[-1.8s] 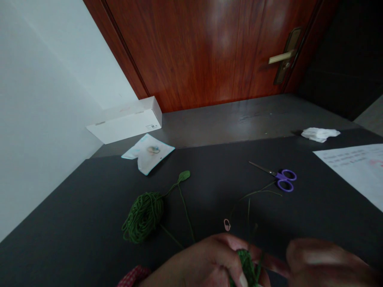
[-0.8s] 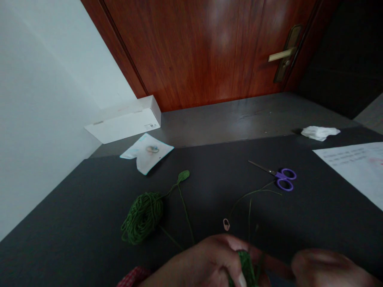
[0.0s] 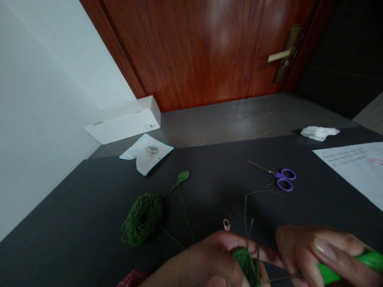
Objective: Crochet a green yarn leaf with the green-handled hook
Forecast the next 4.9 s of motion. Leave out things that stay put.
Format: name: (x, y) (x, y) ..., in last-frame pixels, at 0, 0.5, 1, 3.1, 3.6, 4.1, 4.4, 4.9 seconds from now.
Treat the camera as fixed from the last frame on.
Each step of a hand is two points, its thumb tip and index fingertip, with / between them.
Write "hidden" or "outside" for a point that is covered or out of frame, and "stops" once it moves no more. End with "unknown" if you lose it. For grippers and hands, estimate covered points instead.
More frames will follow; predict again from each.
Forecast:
green-handled crochet hook: hidden (319, 241) (292, 227) (294, 284) (331, 266) (344, 278) (321, 252) (298, 237)
green crochet leaf piece with wire: (245, 265) (245, 249) (245, 242) (245, 268) (245, 271) (244, 275) (243, 269) (245, 246)
left hand: outside/(285, 281) (267, 277)/(263, 224) (259, 253)/(230, 191) outside/(274, 243) outside/(281, 250) outside/(285, 254) outside/(281, 247) (264, 261)/(243, 199)

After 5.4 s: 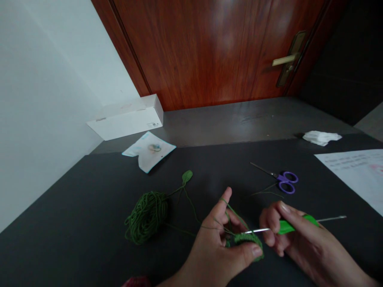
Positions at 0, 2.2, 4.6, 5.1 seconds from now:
green-handled crochet hook: (292, 225) (284, 254) hidden hidden
green crochet leaf piece with wire: (247, 240) (248, 238) (254, 270) (253, 265)
left hand: (263, 253)/(229, 190) (263, 247)/(243, 194) outside/(284, 286) outside/(294, 272)
right hand: (273, 204)/(273, 236) outside/(295, 283) unknown

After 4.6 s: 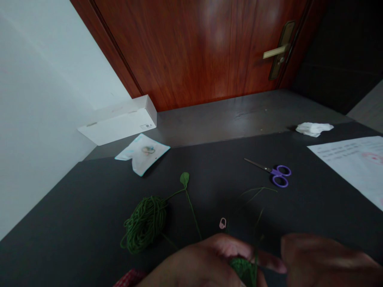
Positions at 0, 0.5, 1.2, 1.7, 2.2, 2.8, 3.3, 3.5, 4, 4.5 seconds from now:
green-handled crochet hook: hidden hidden (335, 267) (295, 230) (285, 231) (262, 253) (324, 273) (289, 272) (325, 254) (285, 232)
green crochet leaf piece with wire: (244, 271) (243, 266) (242, 262) (241, 246) (233, 235) (233, 250) (243, 268) (242, 277) (242, 272) (236, 237)
left hand: outside/(273, 286) outside/(284, 271) outside/(276, 251) (262, 269)/(245, 203) (251, 240)/(230, 193) (253, 250)/(244, 205) (256, 279)/(253, 217) (252, 286)/(261, 227) outside/(269, 240) (251, 244)/(233, 196)

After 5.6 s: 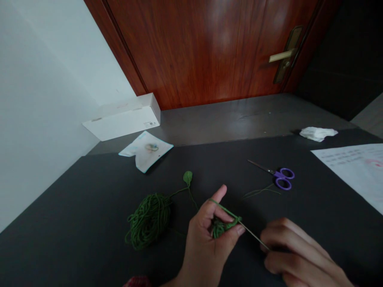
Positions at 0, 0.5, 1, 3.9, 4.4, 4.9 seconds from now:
green-handled crochet hook: hidden (271, 254) (277, 245) hidden hidden hidden
green crochet leaf piece with wire: (225, 227) (236, 237) (243, 236) (251, 267) (252, 272) (251, 271)
left hand: (241, 230)/(235, 226) (252, 230)/(241, 194) (255, 238)/(250, 211) outside/(288, 281) outside outside

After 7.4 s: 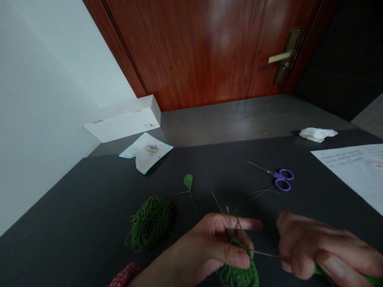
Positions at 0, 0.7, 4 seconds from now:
green-handled crochet hook: (318, 269) (283, 270) (323, 258)
green crochet leaf piece with wire: (241, 268) (243, 266) (244, 259)
left hand: (254, 270)/(261, 227) (251, 281)/(268, 235) (256, 255)/(255, 224)
right hand: outside/(291, 281) outside (312, 235)/(299, 265)

